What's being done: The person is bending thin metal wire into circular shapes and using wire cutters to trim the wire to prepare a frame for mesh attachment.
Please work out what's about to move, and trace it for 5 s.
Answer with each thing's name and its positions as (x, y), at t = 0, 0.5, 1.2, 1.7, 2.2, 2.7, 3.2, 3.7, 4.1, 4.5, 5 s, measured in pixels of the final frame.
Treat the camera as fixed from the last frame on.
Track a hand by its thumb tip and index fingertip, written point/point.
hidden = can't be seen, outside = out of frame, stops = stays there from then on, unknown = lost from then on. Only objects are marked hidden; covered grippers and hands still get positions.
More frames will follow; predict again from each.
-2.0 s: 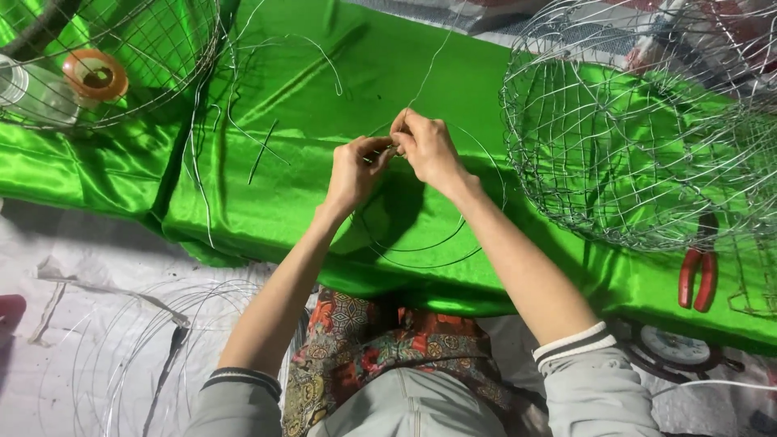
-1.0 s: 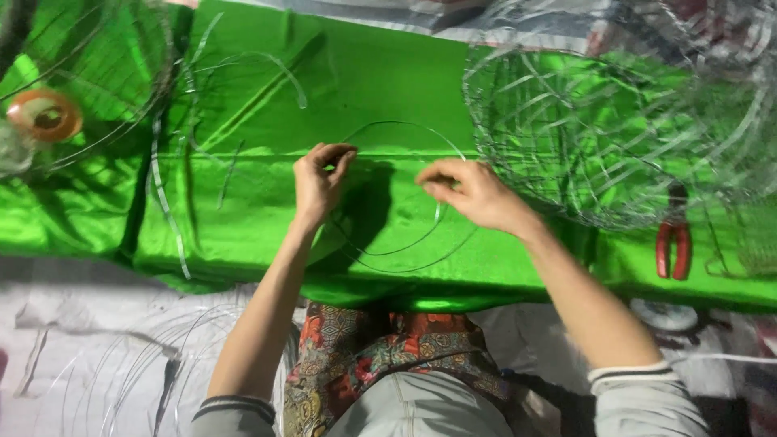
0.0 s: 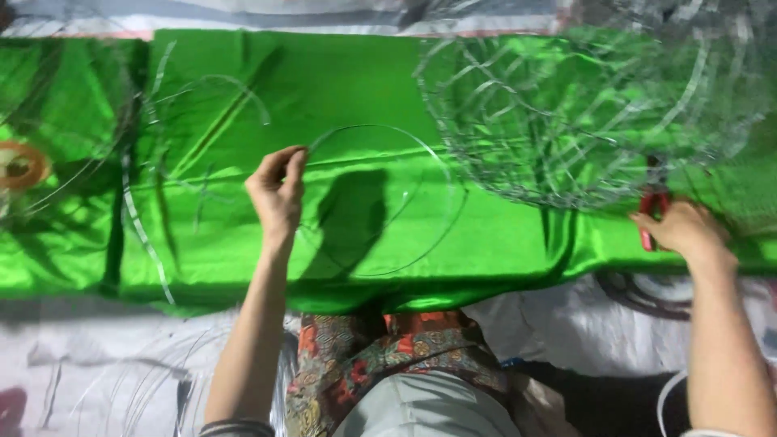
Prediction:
red-handled wire cutters: (653, 202) (702, 236) (380, 208) (365, 179) (352, 173) (358, 182) (359, 158) (318, 210) (346, 163) (340, 200) (336, 211)
thin curved metal wire: (305, 151) (299, 148) (318, 150) (308, 144) (299, 137) (306, 129) (254, 97) (268, 137) (291, 100) (311, 131) (302, 163)
left hand: (303, 156)/(304, 149) (304, 157)/(298, 145) (322, 149)/(322, 151) (306, 140)/(307, 143) (301, 136)/(300, 136) (304, 135)/(305, 135) (254, 108)/(253, 92) (262, 142)/(263, 133) (290, 107)/(288, 97) (310, 137)/(309, 130) (305, 168)/(300, 163)
right hand: (634, 218)/(667, 229) (693, 237)/(688, 265) (385, 231)/(390, 224) (378, 191)/(381, 168) (369, 194)/(373, 156) (345, 185)/(349, 199) (353, 178)/(350, 173) (320, 223)/(333, 236) (343, 174)/(353, 191) (339, 206)/(349, 221) (336, 217)/(350, 235)

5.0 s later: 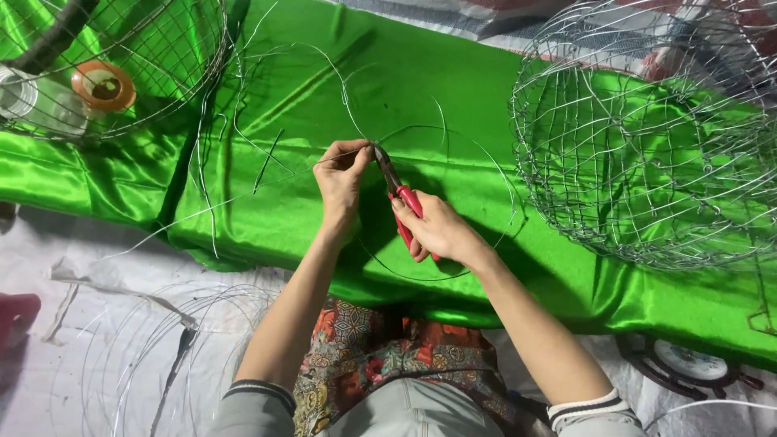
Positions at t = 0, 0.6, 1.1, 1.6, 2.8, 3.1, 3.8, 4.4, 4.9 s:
red-handled wire cutters: (401, 197) (403, 199) (405, 198) (402, 195) (400, 182) stops
right hand: (395, 203)/(401, 224) (396, 207)/(405, 229) (402, 196)/(404, 220) (393, 207)/(403, 224) (393, 194)/(406, 209) (395, 194)/(407, 209) (389, 192)/(403, 206) stops

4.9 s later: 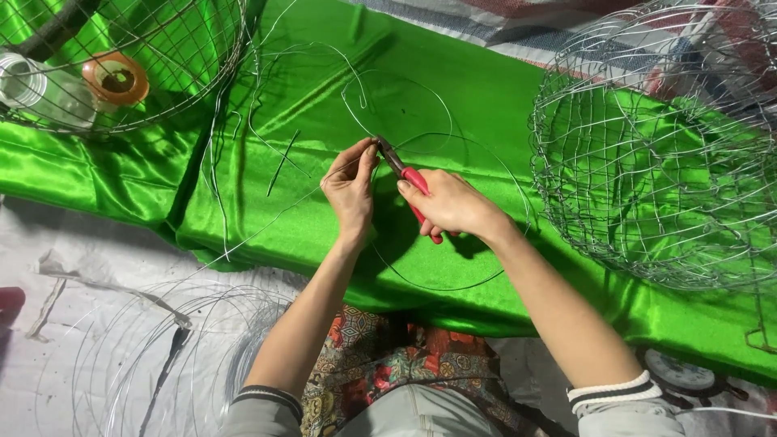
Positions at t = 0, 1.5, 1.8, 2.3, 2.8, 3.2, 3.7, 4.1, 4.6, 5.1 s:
left hand: (375, 147)/(371, 138) (380, 147)/(373, 142) (376, 148)/(372, 145) (380, 153)/(378, 148) (382, 155)/(380, 150) stops
right hand: (402, 185)/(412, 207) (408, 186)/(418, 203) (406, 186)/(416, 201) (404, 189)/(415, 206) (413, 186)/(424, 203) (418, 186)/(429, 207) (420, 183)/(435, 205) (421, 188)/(437, 203) (420, 179)/(425, 187) (418, 181)/(423, 191)

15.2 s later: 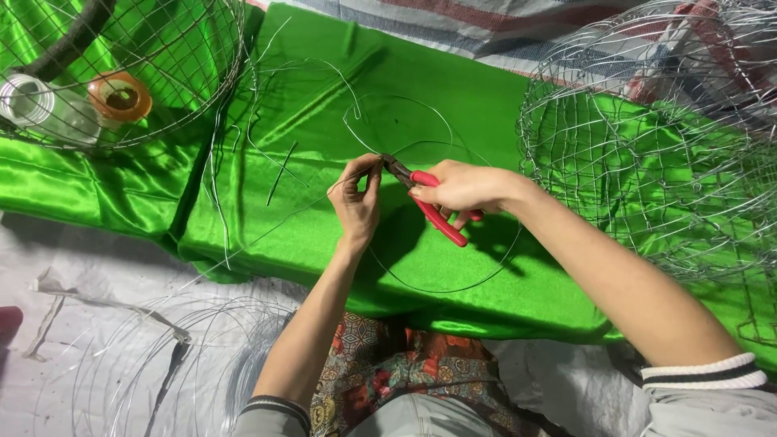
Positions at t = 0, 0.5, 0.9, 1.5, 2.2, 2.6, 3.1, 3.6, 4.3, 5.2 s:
red-handled wire cutters: (420, 188) (420, 190) (422, 195) (424, 199) (425, 195) (423, 195) (438, 197) (454, 185) (443, 205) (501, 148)
thin curved metal wire: (379, 155) (382, 157) (384, 159) (385, 159) (385, 160) (384, 161) (387, 163) (389, 132) (382, 113) (417, 75)
left hand: (382, 163)/(383, 160) (385, 164)/(385, 161) (386, 165)/(386, 162) (386, 166)/(389, 164) (387, 166)/(388, 165) (387, 168)/(387, 166) (388, 167)/(386, 164) (386, 140)/(383, 131) (375, 124)/(381, 126) (415, 80)/(415, 82)
right hand: (421, 191)/(425, 199) (422, 193)/(426, 202) (422, 205)/(424, 206) (418, 209)/(422, 207) (423, 202)/(425, 210) (419, 197)/(426, 209) (435, 200)/(437, 203) (448, 195)/(450, 189) (439, 215)/(440, 224) (513, 165)/(508, 106)

